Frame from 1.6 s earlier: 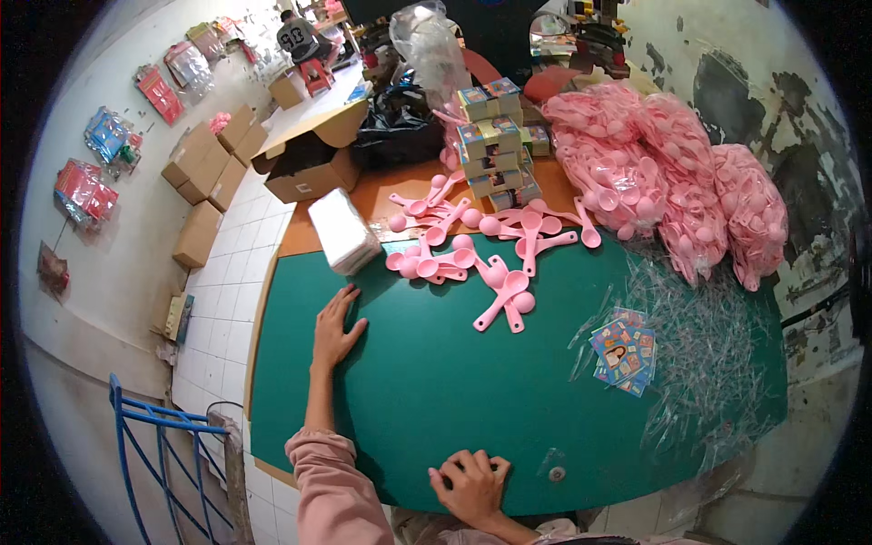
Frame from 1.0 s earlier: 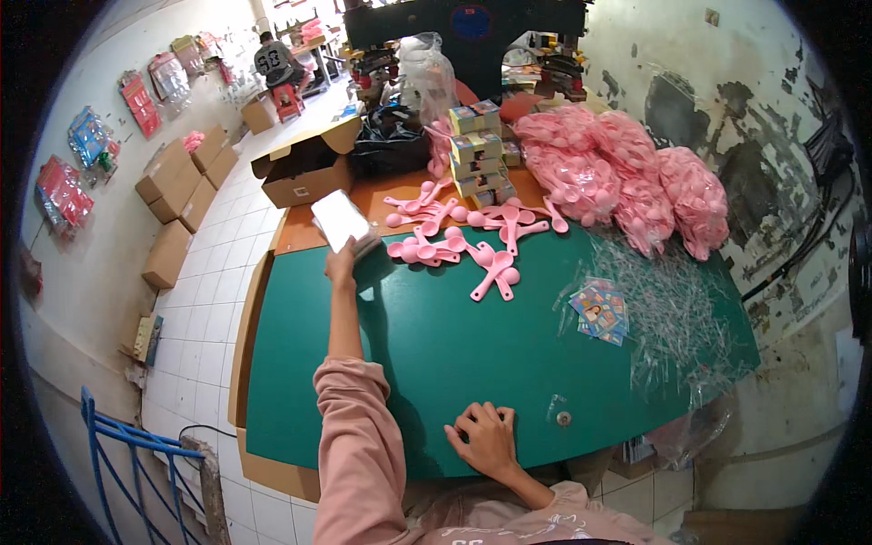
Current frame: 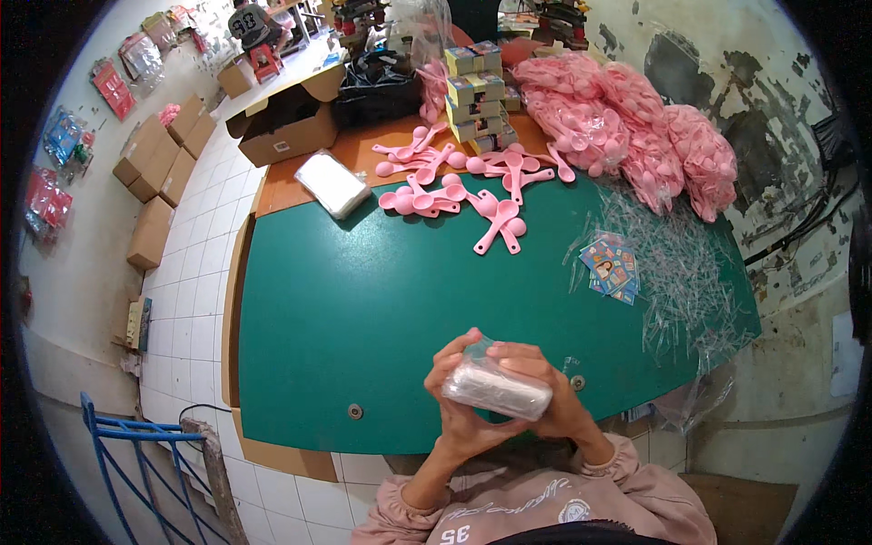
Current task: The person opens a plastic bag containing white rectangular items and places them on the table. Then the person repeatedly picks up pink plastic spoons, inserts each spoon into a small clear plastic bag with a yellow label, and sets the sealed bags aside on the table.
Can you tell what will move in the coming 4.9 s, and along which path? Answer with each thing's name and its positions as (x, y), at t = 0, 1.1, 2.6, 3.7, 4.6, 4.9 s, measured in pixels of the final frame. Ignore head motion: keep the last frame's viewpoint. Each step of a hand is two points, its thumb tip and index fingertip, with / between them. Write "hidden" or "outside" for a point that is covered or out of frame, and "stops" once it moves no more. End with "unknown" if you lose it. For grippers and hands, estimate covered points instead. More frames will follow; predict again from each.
stack of clear plastic bags: (496, 384) (492, 396) (464, 392) (484, 404) (483, 402) (492, 404)
clear plastic wrapper: (496, 384) (502, 396) (464, 392) (493, 404) (487, 402) (497, 404)
left hand: (538, 417)/(462, 358) (523, 432)/(526, 364) (531, 370)/(519, 369) (515, 409)/(518, 387) (494, 402)/(498, 386) (495, 407)/(514, 388)
right hand: (499, 416)/(504, 363) (542, 410)/(544, 385) (538, 391)/(542, 376) (532, 396)/(532, 388) (520, 393)/(521, 381) (528, 397)/(531, 388)

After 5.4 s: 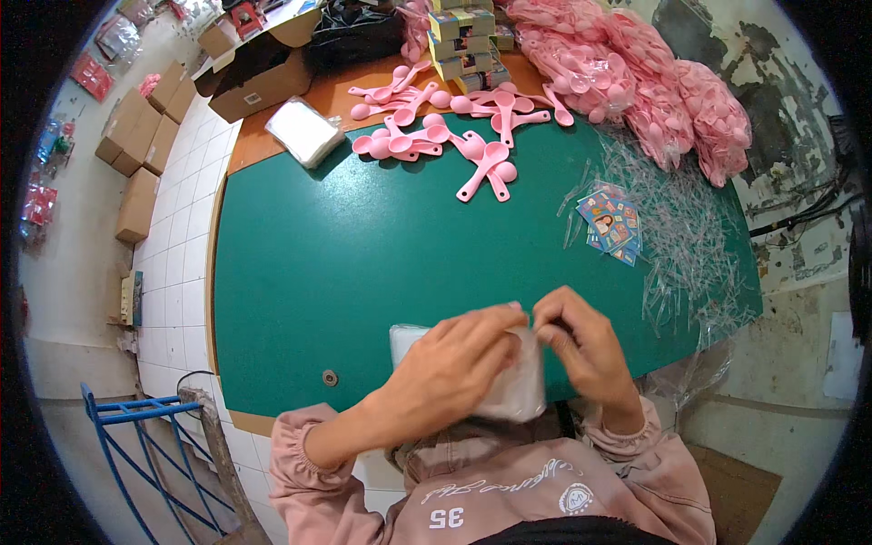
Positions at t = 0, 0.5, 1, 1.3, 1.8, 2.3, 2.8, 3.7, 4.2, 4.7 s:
stack of clear plastic bags: (474, 373) (482, 345) (468, 342) (468, 348) (461, 344) (458, 343) (456, 343) (470, 341) (466, 352) (454, 356)
clear plastic wrapper: (484, 373) (482, 345) (468, 342) (468, 348) (461, 344) (458, 343) (452, 342) (464, 339) (466, 352) (454, 356)
left hand: (503, 371)/(505, 351) (466, 380)/(451, 319) (439, 356)/(396, 297) (428, 338)/(400, 308) (488, 392)/(493, 383) (489, 384)/(470, 360) (439, 363)/(395, 339) (445, 339)/(400, 319) (435, 337)/(418, 303) (429, 325)/(394, 298)
right hand: (538, 337)/(541, 328) (533, 325)/(542, 305) (504, 336)/(507, 324) (492, 349)/(494, 320) (508, 376)/(498, 343) (516, 364)/(494, 340) (483, 368)/(464, 324) (462, 332)/(456, 305) (454, 325)/(444, 305) (444, 326)/(430, 308)

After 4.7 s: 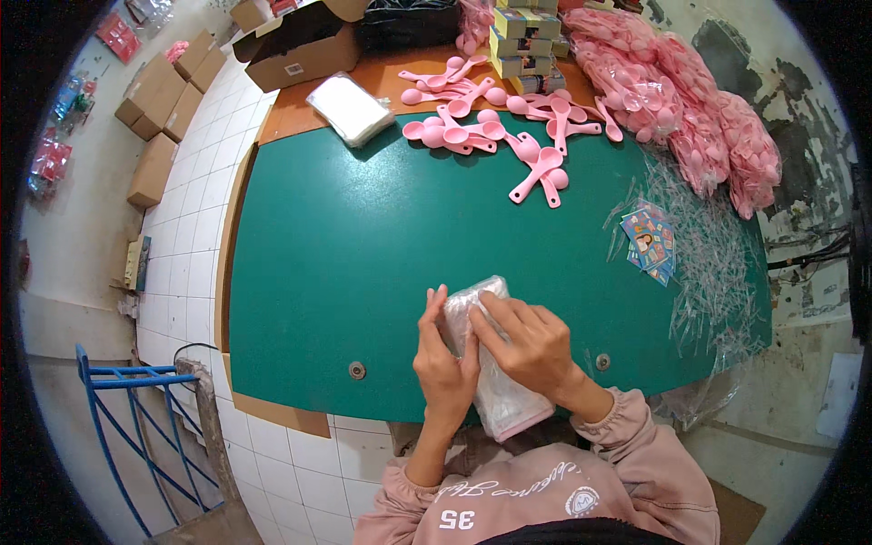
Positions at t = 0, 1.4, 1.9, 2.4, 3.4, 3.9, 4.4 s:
stack of clear plastic bags: (496, 360) (511, 374) (514, 369) (504, 348) (496, 343) (485, 346) (469, 345)
clear plastic wrapper: (496, 360) (511, 374) (514, 369) (522, 361) (519, 358) (519, 329) (529, 319)
left hand: (471, 325)/(440, 294) (503, 389)/(495, 379) (501, 398)/(507, 393) (448, 386)/(449, 379) (498, 423)/(468, 391) (491, 284)/(503, 253) (470, 259)/(486, 250)
right hand: (490, 328)/(479, 308) (525, 419)/(520, 392) (535, 418)/(533, 397) (555, 389)/(555, 382) (541, 399)/(562, 337) (545, 295)/(546, 275) (537, 273)/(532, 256)

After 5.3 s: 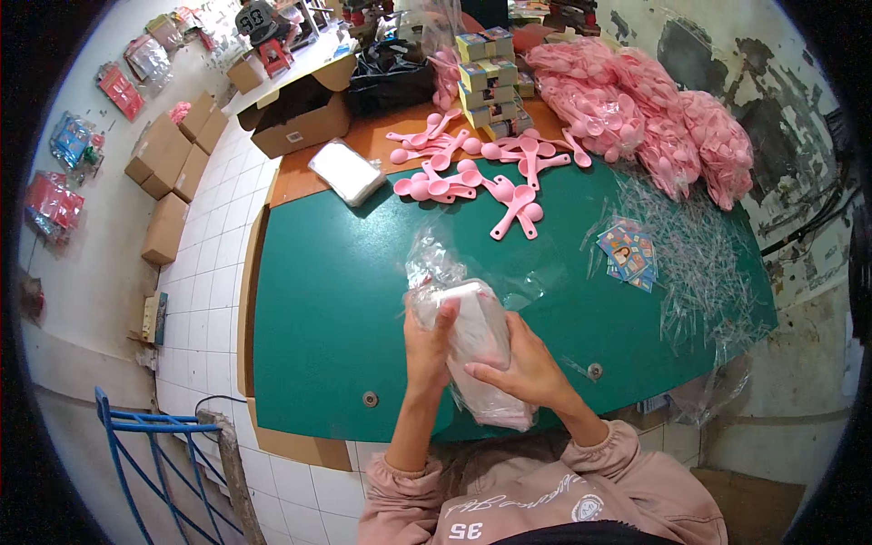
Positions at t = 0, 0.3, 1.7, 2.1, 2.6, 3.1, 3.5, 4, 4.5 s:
stack of clear plastic bags: (480, 354) (476, 348) (469, 295) (473, 292) (477, 296) (487, 298) (487, 298) (487, 298) (470, 294)
clear plastic wrapper: (436, 272) (398, 297) (492, 411) (495, 404) (463, 422) (524, 415) (721, 313) (746, 255) (776, 263)
left hand: (446, 303)/(434, 280) (388, 315)/(411, 295) (527, 414)/(539, 365) (541, 407)/(549, 385) (474, 431)/(469, 418) (516, 419)/(486, 402) (586, 444)/(585, 407) (432, 382)/(436, 359) (491, 356)/(490, 338)
right hand: (467, 367)/(492, 316) (466, 362)/(481, 318) (463, 291)/(453, 272) (461, 289)/(456, 278) (467, 296)/(493, 246) (551, 415)/(504, 369) (723, 324)/(730, 301) (761, 244)/(774, 249) (726, 250)/(722, 238)

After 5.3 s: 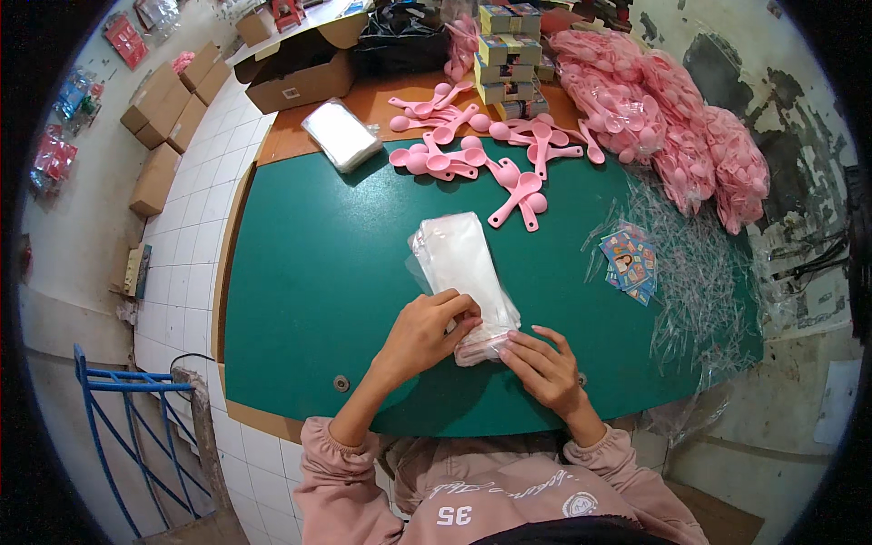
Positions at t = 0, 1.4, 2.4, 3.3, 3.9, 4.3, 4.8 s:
stack of clear plastic bags: (465, 286) (465, 224) (479, 381) (484, 406) (490, 384) stops
thin stack of clear plastic bags: hidden hidden hidden (480, 402) (483, 411) (505, 414) (490, 382)
left hand: (475, 324)/(471, 315) (391, 268)/(383, 244) (452, 415)/(447, 331) (425, 415)/(374, 375) (444, 407)/(435, 382) (457, 423)/(419, 364) (426, 421)/(421, 387)
right hand: (513, 364)/(507, 353) (475, 251)/(484, 224) (499, 422)/(505, 359) (437, 390)/(412, 384) (496, 406)/(485, 401) (601, 372)/(635, 374) (539, 391)/(558, 368)

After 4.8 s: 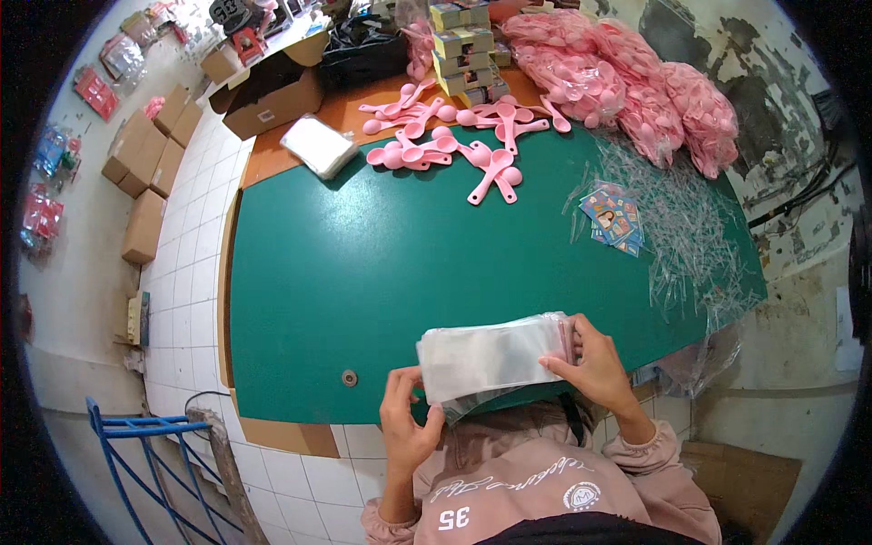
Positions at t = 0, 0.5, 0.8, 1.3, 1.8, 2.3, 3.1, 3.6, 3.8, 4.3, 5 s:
thin stack of clear plastic bags: (495, 356) (500, 355) (500, 355) (500, 355) (500, 355) (500, 355) (501, 357) (504, 344) (507, 328) (498, 314) (461, 249)
pile of pink plastic spoons: (463, 142) (463, 142) (460, 138) (468, 143) (484, 179) (493, 175) stops
left hand: (438, 406)/(427, 372) (502, 332)/(508, 293) (400, 185)/(399, 160) (417, 135)/(415, 114) (463, 173)/(453, 152) (464, 322)/(468, 253) (479, 395)/(508, 321) (482, 380)/(511, 289) (479, 362)/(508, 276) (478, 333)/(506, 278) (429, 280)/(467, 234)
right hand: (545, 358)/(560, 333) (515, 225)/(501, 198) (493, 203)/(478, 180) (491, 210)/(480, 188) (507, 139)/(515, 123) (546, 279)/(534, 241) (540, 381)/(514, 319) (550, 368)/(521, 303) (547, 352)/(521, 297) (540, 324)/(508, 298) (548, 225)/(527, 211)

